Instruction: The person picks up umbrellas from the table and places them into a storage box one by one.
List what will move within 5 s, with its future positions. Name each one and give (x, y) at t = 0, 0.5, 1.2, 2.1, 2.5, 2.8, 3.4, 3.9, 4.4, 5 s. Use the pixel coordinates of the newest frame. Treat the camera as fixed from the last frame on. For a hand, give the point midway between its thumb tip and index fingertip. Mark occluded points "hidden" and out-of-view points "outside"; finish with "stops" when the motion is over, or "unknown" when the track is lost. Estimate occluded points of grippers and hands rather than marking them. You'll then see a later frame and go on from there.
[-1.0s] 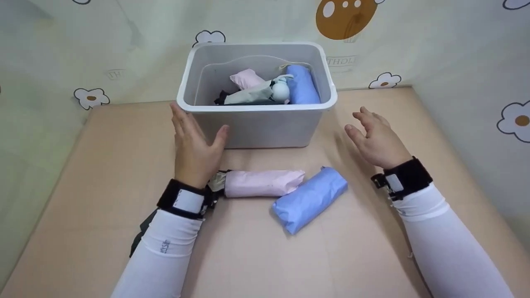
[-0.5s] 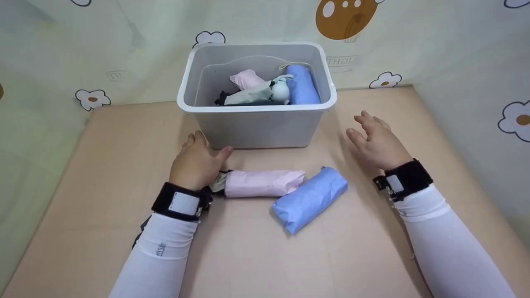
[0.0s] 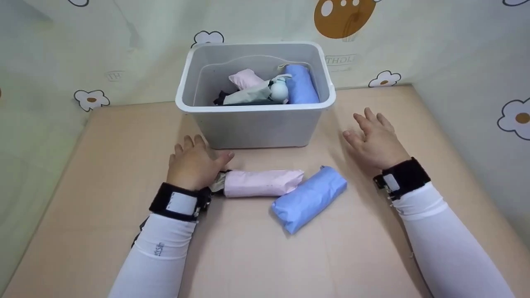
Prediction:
blue folded umbrella: (310, 199) (310, 199) (308, 201) (285, 80) (277, 81) (276, 88) (280, 68) stops
pink folded umbrella: (258, 183) (258, 183) (258, 183) (258, 183) (258, 183) (258, 183) (258, 183) (258, 183) (258, 182) (269, 83)
left hand: (211, 146) (213, 145) (198, 115) stops
right hand: (347, 126) (335, 132) (309, 199) (292, 92) (281, 82) (280, 86) (255, 124) (252, 191) (260, 178) (275, 84)

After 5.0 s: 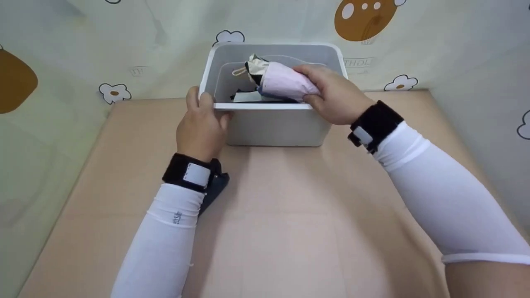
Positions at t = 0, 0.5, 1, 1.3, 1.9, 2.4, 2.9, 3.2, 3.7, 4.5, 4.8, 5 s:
dark green folded umbrella: (211, 191) (211, 191) (211, 191) (211, 191) (211, 191) (211, 191) (211, 191) (211, 191) (209, 193) (169, 135) (184, 68) (206, 48)
left hand: (217, 110) (217, 110) (218, 111) (219, 110) (208, 114) (212, 138) unknown
right hand: (294, 84) (291, 75) (286, 83) (289, 83) (354, 97) (357, 126) unknown

